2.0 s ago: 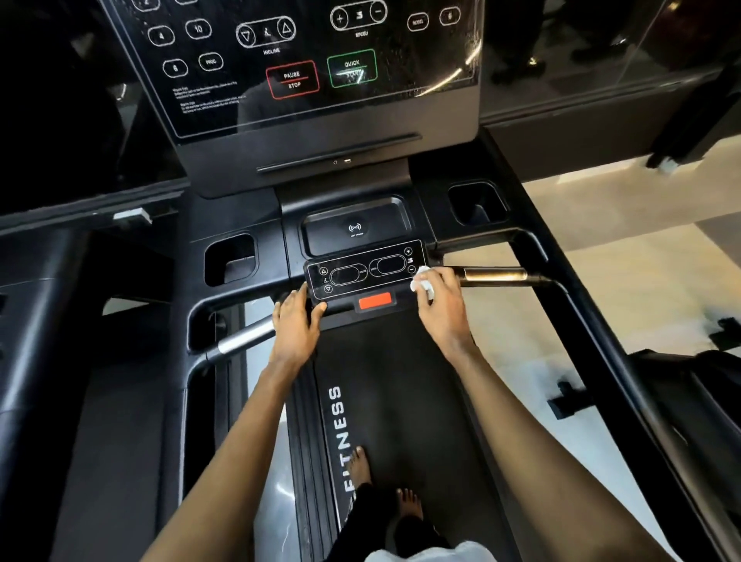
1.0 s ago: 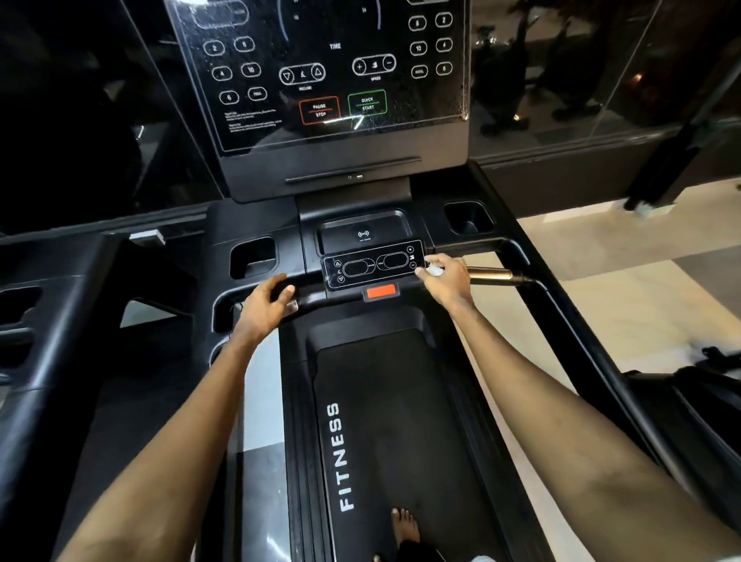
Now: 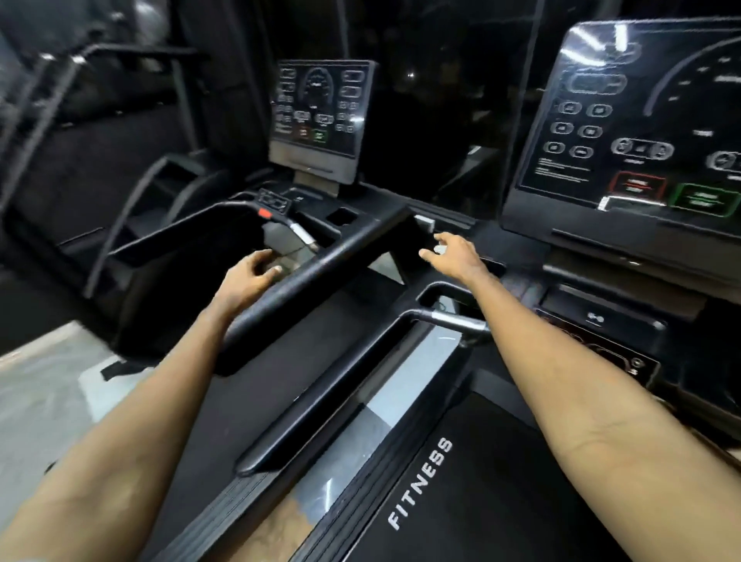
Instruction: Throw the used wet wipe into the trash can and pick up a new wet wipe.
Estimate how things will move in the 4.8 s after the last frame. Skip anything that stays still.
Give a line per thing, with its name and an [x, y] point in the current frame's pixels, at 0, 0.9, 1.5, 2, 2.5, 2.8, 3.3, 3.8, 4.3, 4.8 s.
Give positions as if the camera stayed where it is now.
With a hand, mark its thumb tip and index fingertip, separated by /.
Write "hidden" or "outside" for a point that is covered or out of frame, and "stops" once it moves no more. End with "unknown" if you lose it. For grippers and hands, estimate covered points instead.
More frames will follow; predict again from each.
crumpled white wet wipe: [440, 248] [77, 376] outside hidden hidden hidden hidden hidden hidden hidden
left hand: [279, 273]/[271, 257] outside unknown
right hand: [420, 253]/[437, 239] outside outside unknown

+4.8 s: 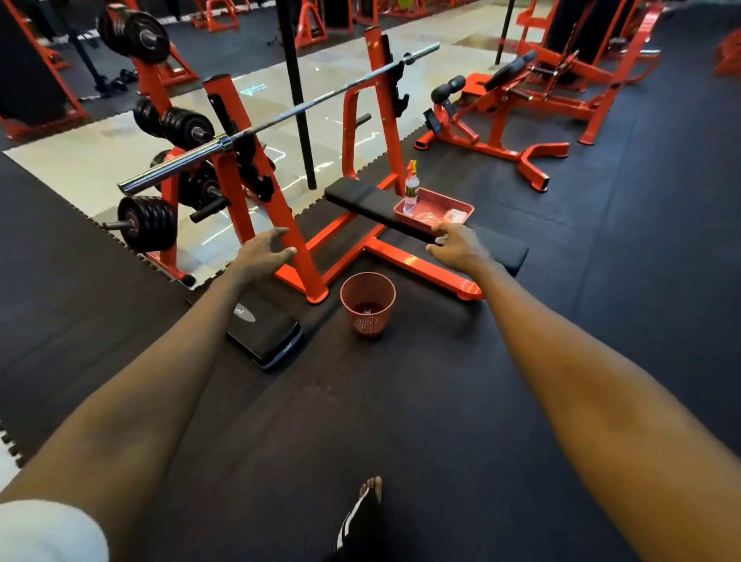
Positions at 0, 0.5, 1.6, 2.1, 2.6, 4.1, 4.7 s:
crumpled white wet wipe: [441, 239] hidden [381, 320] [373, 321] stops
left hand: [294, 251]/[285, 231] [322, 226]/[313, 223] [343, 265]/[337, 265] [368, 233]/[362, 233] [415, 208]/[407, 209] [441, 235]/[431, 237] [442, 237]/[431, 240]
right hand: [430, 248]/[435, 231] [401, 214]/[403, 208] [374, 260]/[373, 257] [417, 228]/[417, 227] [467, 192]/[462, 194] [455, 223]/[452, 226] [451, 222]/[452, 222]

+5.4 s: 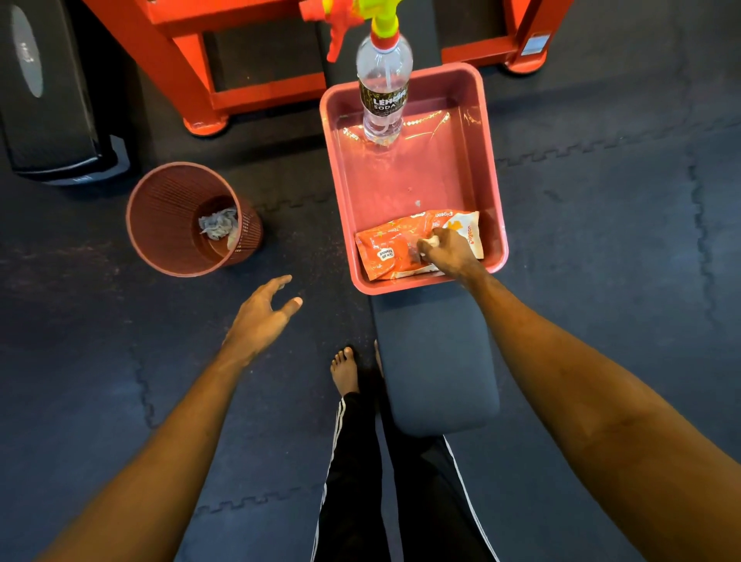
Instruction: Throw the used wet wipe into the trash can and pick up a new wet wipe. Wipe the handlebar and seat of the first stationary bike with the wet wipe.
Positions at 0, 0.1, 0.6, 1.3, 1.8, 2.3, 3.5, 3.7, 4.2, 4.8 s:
white wet wipe: [432, 241] [433, 241] [438, 245] [428, 259] [430, 263] [436, 285] [384, 270] [264, 273] hidden hidden
left hand: [299, 299]/[289, 275] [298, 303]/[288, 279] [292, 308]/[284, 284] [281, 314]/[273, 290] [286, 310]/[278, 285] [313, 307]/[305, 282] [133, 366]/[116, 325] outside unknown
right hand: [419, 240]/[427, 249] [423, 250]/[431, 248] [425, 243]/[435, 253] [438, 259]/[436, 257] [440, 259]/[446, 264] [449, 273]/[436, 267] [388, 259]/[390, 265] [262, 257]/[271, 269] unknown

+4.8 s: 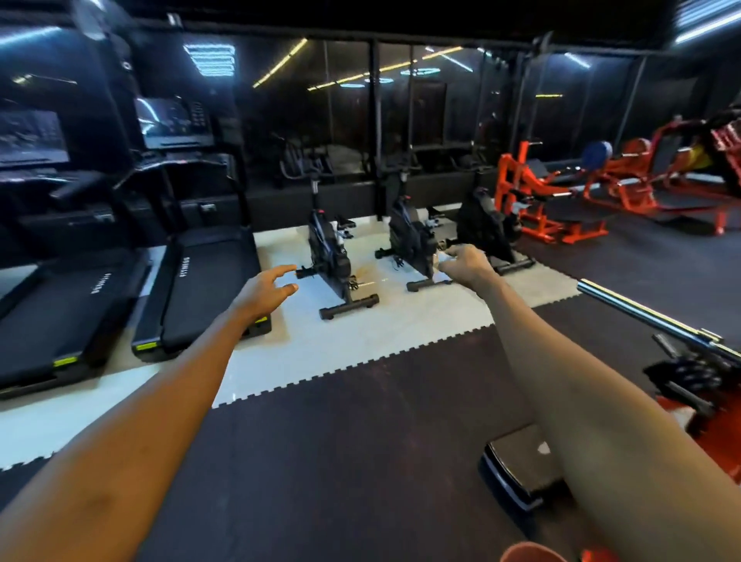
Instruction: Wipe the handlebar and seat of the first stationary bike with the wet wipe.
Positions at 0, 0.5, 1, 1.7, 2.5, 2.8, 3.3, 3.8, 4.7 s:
white wet wipe: [442, 258] [383, 191] [345, 167] [335, 151] [319, 144] [315, 140] [307, 147] [307, 158] [305, 173]
left hand: [295, 288]/[295, 269] [260, 221]/[257, 207] [250, 188]/[247, 177] [273, 166]/[271, 159] [272, 152]/[270, 146] [271, 151]/[270, 147] [270, 154]/[269, 151] [276, 163]/[275, 160] [291, 177]/[293, 178]
right hand: [444, 266]/[444, 260] [381, 192]/[382, 184] [343, 169]/[344, 165] [334, 151]/[334, 148] [319, 144]/[318, 142] [315, 141]/[314, 140] [306, 147]/[305, 147] [306, 159]/[306, 158] [304, 176]/[304, 174]

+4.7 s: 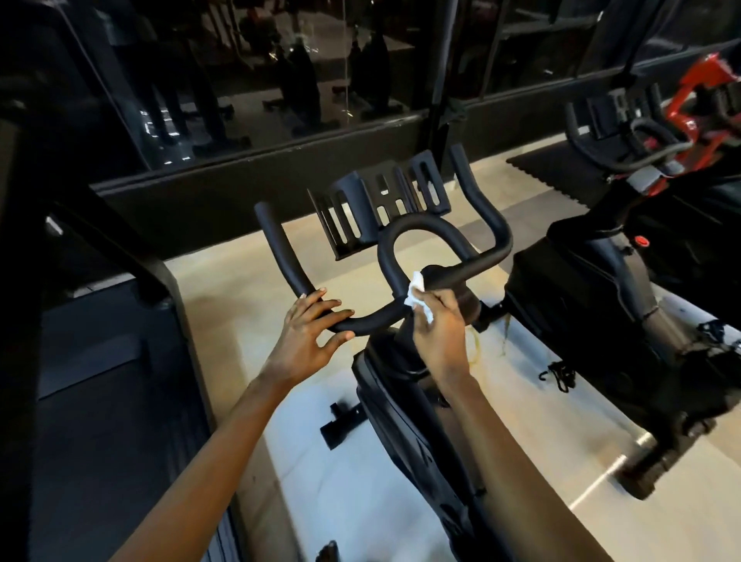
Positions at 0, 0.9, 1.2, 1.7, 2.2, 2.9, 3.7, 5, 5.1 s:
white wet wipe: [418, 295] [412, 301] [397, 312] [409, 313] [396, 309] [359, 318] [331, 319] [270, 223] [274, 230]
left hand: [349, 331]/[348, 311] [347, 332]/[348, 314] [343, 331]/[344, 312] [338, 329]/[341, 310] [332, 328]/[338, 308] [304, 292]/[306, 270] [277, 222]/[269, 197] [253, 203]/[262, 196] [252, 204]/[259, 196]
right hand: [415, 312]/[410, 296] [419, 313]/[418, 294] [409, 317]/[405, 298] [424, 312]/[417, 298] [389, 314]/[399, 305] [356, 327]/[356, 308] [327, 318]/[327, 303] [267, 231]/[273, 213] [273, 244]/[274, 224]

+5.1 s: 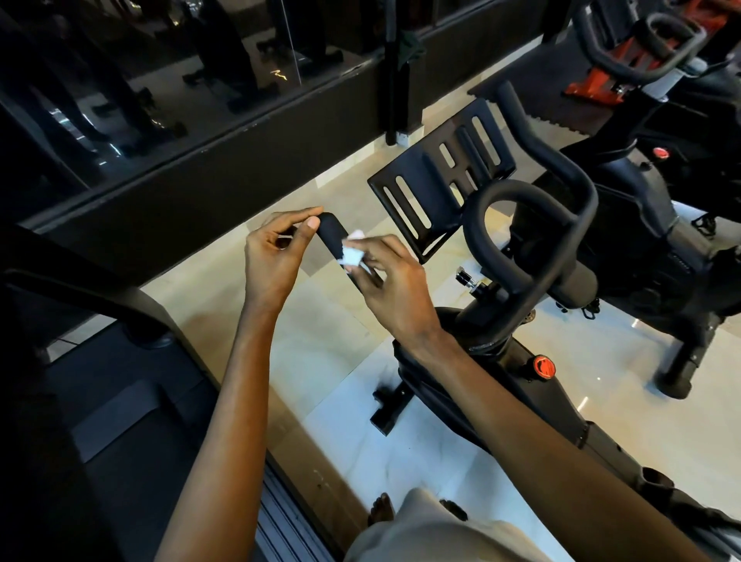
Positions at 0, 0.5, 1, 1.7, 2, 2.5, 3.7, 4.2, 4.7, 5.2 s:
white wet wipe: [352, 250] [356, 256] [358, 263] [351, 257] [352, 267] [354, 266] [491, 343] [506, 327] [518, 310] [525, 300]
left hand: [314, 222]/[317, 209] [309, 227]/[314, 214] [310, 228]/[314, 217] [316, 222]/[336, 210] [319, 225]/[339, 212] [330, 232]/[346, 223] [385, 298]/[417, 278] [448, 346]/[457, 323] [462, 354]/[468, 323] [469, 354]/[478, 328]
right hand: [355, 268]/[350, 242] [358, 275]/[354, 254] [364, 280]/[357, 263] [349, 262]/[357, 246] [345, 267]/[360, 256] [344, 265]/[361, 259] [484, 351]/[500, 329] [509, 335]/[517, 322] [519, 323]/[526, 313] [528, 314]/[532, 303]

